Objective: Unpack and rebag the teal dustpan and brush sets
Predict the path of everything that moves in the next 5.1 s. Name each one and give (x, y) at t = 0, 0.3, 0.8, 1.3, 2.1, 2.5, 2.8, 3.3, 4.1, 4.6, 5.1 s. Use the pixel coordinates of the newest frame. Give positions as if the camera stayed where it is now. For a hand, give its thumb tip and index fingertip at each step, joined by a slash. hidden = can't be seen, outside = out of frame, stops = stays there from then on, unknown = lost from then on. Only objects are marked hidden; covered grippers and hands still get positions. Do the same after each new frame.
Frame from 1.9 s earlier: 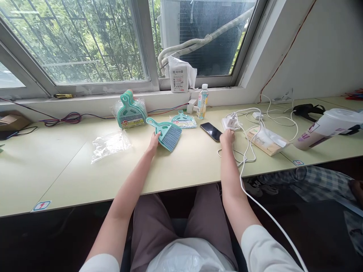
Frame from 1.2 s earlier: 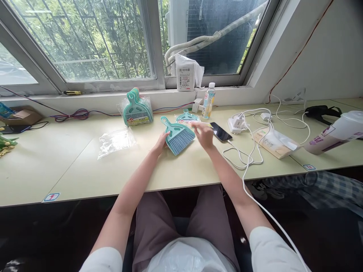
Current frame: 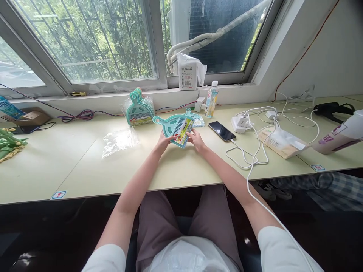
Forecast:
teal dustpan and brush set: (175, 128) (175, 128) (176, 128) (181, 127) (181, 132) (179, 130) (181, 125) (182, 124) (183, 121) (186, 120) (190, 122)
colorful label card: (183, 131) (183, 131) (185, 132) (189, 129) (186, 133) (184, 132) (188, 128) (187, 129) (189, 128) (189, 130) (192, 133)
clear plastic bag: (120, 141) (120, 141) (120, 141) (117, 144) (149, 129) (160, 121) (163, 114) (171, 117) (177, 117) (184, 118) (188, 121)
left hand: (177, 136)/(172, 127) (178, 136)/(173, 126) (178, 135)/(175, 125) (134, 137)/(129, 132) (152, 133)/(155, 125) (170, 131)/(165, 121) (156, 122)/(155, 120) (175, 130)/(180, 129) (181, 134)/(177, 130) (180, 136)/(180, 132) (183, 139)/(180, 132)
right hand: (186, 132)/(186, 129) (185, 133)/(186, 130) (185, 134)/(185, 132) (188, 132)/(189, 129) (187, 135)/(188, 132) (184, 134)/(185, 132) (188, 131)/(188, 129) (187, 131)/(188, 130) (187, 131)/(189, 129) (195, 125)/(190, 127) (201, 122)/(192, 123)

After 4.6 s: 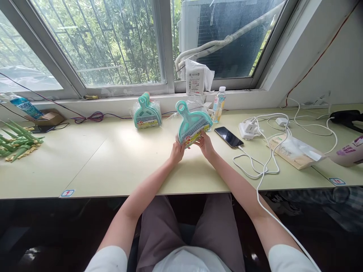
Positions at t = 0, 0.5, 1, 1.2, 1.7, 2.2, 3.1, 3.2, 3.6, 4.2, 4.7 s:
teal dustpan and brush set: (193, 125) (196, 127) (192, 124) (194, 124) (190, 125) (191, 125) (190, 126) (189, 126) (190, 126) (191, 126) (181, 128)
colorful label card: (196, 134) (198, 137) (196, 134) (198, 132) (194, 133) (194, 134) (194, 135) (193, 135) (194, 135) (195, 134) (183, 135)
clear plastic bag: (192, 123) (195, 125) (192, 124) (194, 124) (190, 126) (191, 127) (190, 127) (189, 127) (190, 128) (191, 127) (182, 131)
left hand: (186, 141)/(186, 136) (189, 144)/(186, 136) (186, 140)/(185, 136) (191, 143)/(191, 141) (189, 138)/(187, 131) (188, 138)/(188, 134) (187, 138)/(188, 133) (187, 138)/(188, 133) (188, 138)/(187, 133) (187, 138)/(186, 133) (175, 137)/(173, 130)
right hand: (201, 129)/(196, 132) (208, 127)/(198, 128) (197, 134)/(196, 132) (198, 133)/(199, 131) (197, 134)/(198, 133) (202, 128)/(199, 130) (195, 136)/(198, 130) (196, 136)/(198, 129) (196, 135)/(199, 130) (197, 135)/(201, 130) (204, 135)/(201, 131)

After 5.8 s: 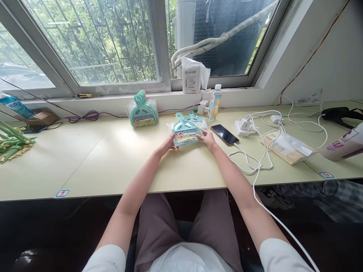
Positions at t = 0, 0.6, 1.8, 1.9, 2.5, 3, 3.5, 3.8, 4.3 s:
teal dustpan and brush set: (185, 130) (186, 127) (194, 122) (192, 119) (190, 116) stops
colorful label card: (187, 138) (187, 136) (194, 129) (192, 126) (191, 123) stops
clear plastic bag: (185, 131) (186, 129) (193, 123) (191, 121) (190, 117) stops
teal dustpan: (143, 113) (143, 113) (143, 113) (143, 113) (143, 113) (143, 113) (146, 117) (165, 123) (182, 127)
teal hand brush: (143, 116) (143, 116) (143, 116) (143, 116) (143, 116) (143, 116) (147, 119) (166, 124) (182, 127)
colorful label card: (144, 122) (144, 122) (144, 122) (144, 122) (144, 122) (144, 122) (150, 126) (169, 131) (186, 135)
clear plastic bag: (143, 113) (143, 113) (143, 113) (143, 113) (143, 113) (143, 113) (146, 118) (166, 126) (181, 127)
left hand: (178, 134)/(181, 135) (177, 136)/(173, 128) (171, 134)/(170, 133) (174, 136)/(173, 135) (163, 134)/(162, 132) (136, 124)/(126, 121) (142, 123)/(138, 123) (160, 127)/(155, 126) (179, 136)/(175, 130)
right hand: (195, 135)/(197, 127) (196, 133)/(199, 128) (205, 128)/(208, 123) (204, 125)/(206, 120) (193, 127)/(191, 121) (178, 147)/(173, 147) (177, 147)/(173, 148) (180, 141)/(176, 139) (189, 133)/(193, 132)

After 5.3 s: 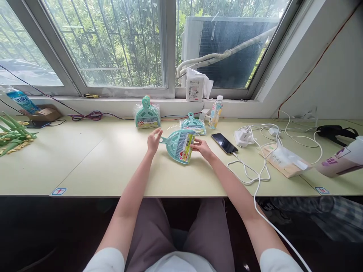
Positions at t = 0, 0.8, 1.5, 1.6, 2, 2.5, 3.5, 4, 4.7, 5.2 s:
teal dustpan: (179, 145) (187, 135) (180, 142) (183, 144) (186, 152) (175, 146) (184, 148) (197, 153) (197, 152) (190, 145)
teal hand brush: (180, 145) (188, 135) (181, 143) (183, 146) (186, 151) (203, 150) (202, 153) (198, 154) (197, 154) (191, 146)
colorful label card: (187, 147) (194, 140) (232, 142) (236, 145) stops
clear plastic bag: (157, 131) (126, 141) stops
left hand: (163, 131)/(162, 129) (153, 128)/(149, 123) (169, 136)/(171, 138) (172, 138)/(175, 141) (180, 141)/(184, 139) (167, 137)/(168, 142) (172, 145)/(172, 149) (180, 150)/(183, 147) (179, 149)/(185, 147) (183, 147)/(182, 141)
right hand: (190, 145)/(189, 140) (196, 139)/(197, 136) (225, 133)/(214, 137) (218, 131)/(208, 139) (189, 140)/(190, 145) (205, 133)/(205, 143) (199, 145)/(200, 144) (190, 150)/(190, 149) (189, 150)/(190, 149) (205, 137)/(204, 137)

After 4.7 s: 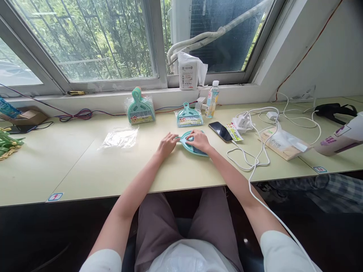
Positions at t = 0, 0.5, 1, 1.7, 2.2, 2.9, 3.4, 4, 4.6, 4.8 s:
teal dustpan: (194, 144) (186, 137) (177, 133) (181, 135) (181, 135) (179, 128) (181, 129) (185, 128) (184, 131) (181, 137)
teal hand brush: (195, 145) (187, 138) (178, 135) (181, 136) (181, 136) (180, 129) (182, 129) (185, 128) (184, 131) (181, 137)
colorful label card: (234, 133) (234, 133) (227, 129) (182, 144) (183, 143) (184, 136) (186, 135) (188, 133) (188, 135) (186, 139)
clear plastic bag: (120, 138) (120, 138) (120, 138) (120, 138) (120, 138) (120, 138) (120, 138) (120, 138) (153, 134) (154, 134)
left hand: (176, 142)/(182, 139) (180, 140)/(178, 133) (170, 131)/(169, 130) (176, 133)/(175, 130) (180, 139)/(176, 129) (177, 134)/(168, 123) (173, 130)/(171, 126) (139, 138)/(139, 136) (155, 135)/(159, 136) (162, 137)/(162, 135)
right hand: (186, 142)/(187, 140) (202, 127)/(201, 127) (232, 131)/(234, 130) (188, 142)/(187, 140) (188, 140)/(187, 137) (188, 131)/(189, 129) (186, 134)/(185, 134) (189, 133)/(190, 132) (189, 134)/(189, 133) (188, 138)/(187, 136)

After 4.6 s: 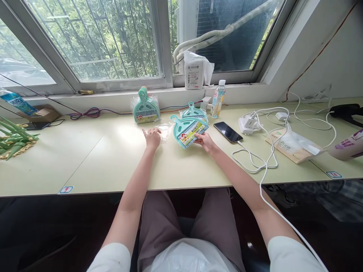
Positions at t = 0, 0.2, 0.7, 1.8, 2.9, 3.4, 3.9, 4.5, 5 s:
teal dustpan: (188, 130) (185, 136) (184, 139) (185, 128) (187, 125) (190, 124) (192, 123) (187, 125) (183, 126)
teal hand brush: (189, 130) (186, 136) (184, 139) (185, 128) (188, 126) (190, 125) (192, 124) (187, 126) (184, 126)
colorful label card: (193, 134) (190, 138) (189, 142) (190, 134) (191, 133) (193, 131) (194, 131) (191, 132) (188, 133)
clear plastic bag: (158, 132) (158, 132) (157, 130) (162, 110) (176, 117) (179, 117) (181, 119) (183, 122) (181, 124)
left hand: (160, 134)/(164, 135) (166, 136)/(166, 134) (153, 133)/(157, 129) (162, 123)/(162, 120) (180, 132)/(185, 129) (184, 134)/(186, 129) (187, 135)/(187, 129) (178, 131)/(186, 131) (165, 123)/(180, 123)

